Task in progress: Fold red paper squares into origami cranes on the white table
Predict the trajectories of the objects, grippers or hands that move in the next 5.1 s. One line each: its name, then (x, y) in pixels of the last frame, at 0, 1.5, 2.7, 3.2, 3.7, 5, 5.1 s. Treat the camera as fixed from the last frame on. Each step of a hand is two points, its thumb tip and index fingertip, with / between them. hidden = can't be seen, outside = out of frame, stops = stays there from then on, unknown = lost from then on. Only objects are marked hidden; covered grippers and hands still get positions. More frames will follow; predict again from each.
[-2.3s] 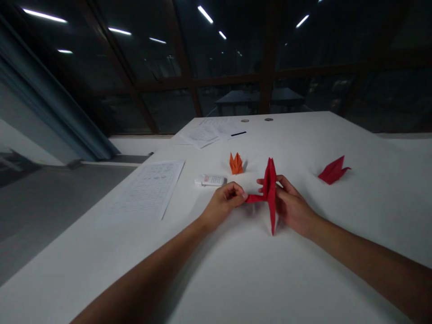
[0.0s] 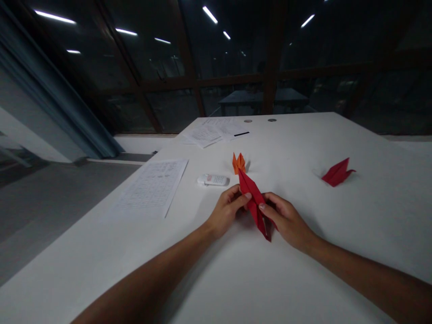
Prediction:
red origami paper: (253, 202) (251, 198) (260, 206) (257, 210) (253, 212) (253, 194) (249, 193)
left hand: (252, 195)/(253, 196) (248, 189)/(246, 193) (253, 201)/(249, 185) (253, 196)/(246, 185) (253, 195)/(251, 191) (243, 191)/(244, 191) (241, 189)/(241, 189)
right hand: (258, 203)/(253, 204) (265, 205)/(261, 195) (268, 196)/(266, 199) (260, 201)/(261, 197) (263, 199)/(265, 197) (266, 195)/(269, 175) (265, 196)/(270, 175)

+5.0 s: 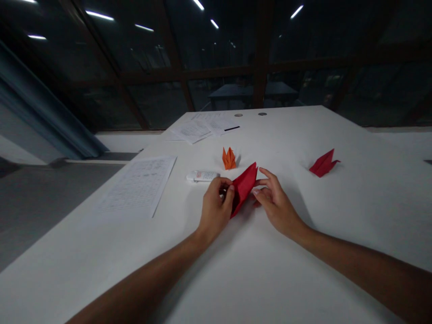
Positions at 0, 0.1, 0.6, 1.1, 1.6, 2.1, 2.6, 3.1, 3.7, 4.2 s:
red origami paper: (242, 189) (239, 188) (236, 194) (236, 192) (249, 196) (251, 186) (247, 194) (248, 200) (245, 198) (252, 194)
left hand: (232, 187)/(233, 186) (230, 184)/(230, 185) (243, 192)/(235, 180) (240, 191)/(236, 187) (239, 191)/(245, 190) (254, 201)/(246, 194) (239, 185)/(240, 198) (244, 190)/(247, 198) (236, 185)/(238, 192) (253, 207)/(249, 195)
right hand: (255, 190)/(258, 169) (254, 190)/(259, 169) (249, 197)/(247, 193) (256, 189)/(254, 197) (259, 188)/(260, 195) (255, 189)/(261, 180) (257, 189)/(260, 193) (260, 188)/(258, 195) (253, 203)/(250, 188) (252, 193)/(255, 185)

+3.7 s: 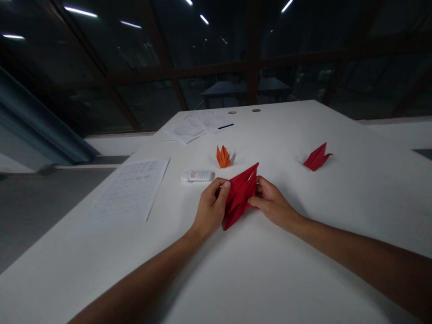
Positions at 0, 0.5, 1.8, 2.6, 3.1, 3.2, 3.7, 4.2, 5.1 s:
left hand: (230, 183)/(233, 191) (248, 204)/(244, 193) (234, 190)/(231, 191) (233, 189)/(225, 180) (233, 188)/(225, 180) (236, 191)/(229, 181) (236, 188)/(235, 175) (233, 189)/(231, 186) (230, 186)/(232, 178)
right hand: (248, 201)/(244, 186) (246, 191)/(249, 182) (249, 193)/(251, 184) (250, 196)/(249, 176) (249, 191)/(250, 184) (250, 188)/(252, 180) (249, 186)/(251, 172) (250, 187)/(249, 182) (243, 198)/(244, 185)

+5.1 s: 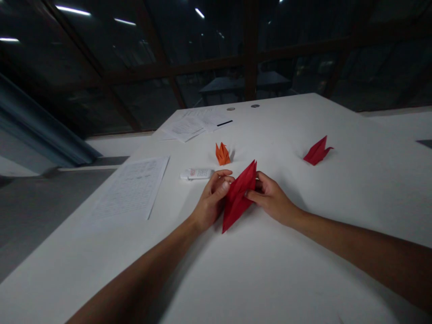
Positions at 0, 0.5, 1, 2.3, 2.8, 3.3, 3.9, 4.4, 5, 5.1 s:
red origami paper: (238, 197) (242, 197) (235, 191) (243, 196) (245, 195) (243, 191) (243, 191) (243, 189) (245, 192) (245, 194)
left hand: (229, 182)/(231, 174) (243, 195)/(238, 177) (235, 183)/(234, 178) (240, 197)/(235, 168) (239, 195)/(232, 170) (234, 188)/(227, 168) (232, 188)/(225, 168) (235, 186)/(233, 185) (234, 184)/(228, 177) (236, 187)/(225, 173)
right hand: (243, 193)/(243, 181) (243, 190)/(244, 180) (244, 187)/(243, 183) (245, 188)/(247, 173) (250, 182)/(245, 178) (242, 193)/(246, 182) (254, 183)/(253, 186) (253, 182)/(253, 177) (252, 183)/(248, 185) (252, 183)/(249, 185)

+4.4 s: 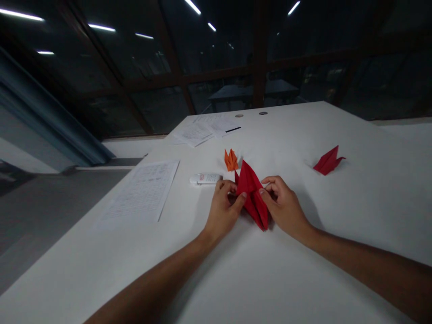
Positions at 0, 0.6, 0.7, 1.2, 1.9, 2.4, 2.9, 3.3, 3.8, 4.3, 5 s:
red origami paper: (251, 195) (254, 198) (254, 200) (254, 198) (262, 191) (258, 180) (255, 174) (254, 179) (258, 173) (264, 193) (253, 204)
left hand: (244, 191)/(242, 190) (243, 190)/(237, 182) (245, 192)/(234, 178) (245, 199)/(234, 168) (244, 192)/(245, 189) (248, 192)/(242, 182) (228, 181)/(227, 175) (227, 180)/(227, 174) (229, 178)/(238, 175) (237, 187)/(238, 180) (240, 183)/(239, 185)
right hand: (262, 188)/(262, 183) (261, 190)/(257, 191) (261, 190)/(258, 191) (262, 191)/(261, 192) (279, 183)/(276, 186) (272, 170)/(269, 161) (278, 176)/(270, 155) (281, 178)/(269, 159) (265, 184)/(262, 178) unknown

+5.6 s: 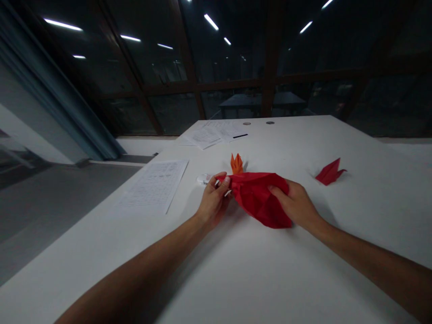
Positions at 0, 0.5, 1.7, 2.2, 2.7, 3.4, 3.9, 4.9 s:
red origami paper: (260, 197) (259, 205) (258, 191) (260, 189) (261, 187) (260, 189) (257, 184) (254, 174)
left hand: (232, 177)/(227, 175) (247, 194)/(228, 173) (229, 185)/(223, 178) (233, 184)/(227, 177) (235, 190)/(230, 172) (232, 189)/(236, 180) (234, 188)/(233, 175) (230, 181)/(224, 174)
right hand: (271, 185)/(269, 191) (272, 191)/(273, 196) (274, 183)/(271, 189) (275, 178)/(272, 185) (276, 176)/(274, 181) (280, 182)/(276, 172) (283, 190)/(274, 171) (278, 179)/(281, 180)

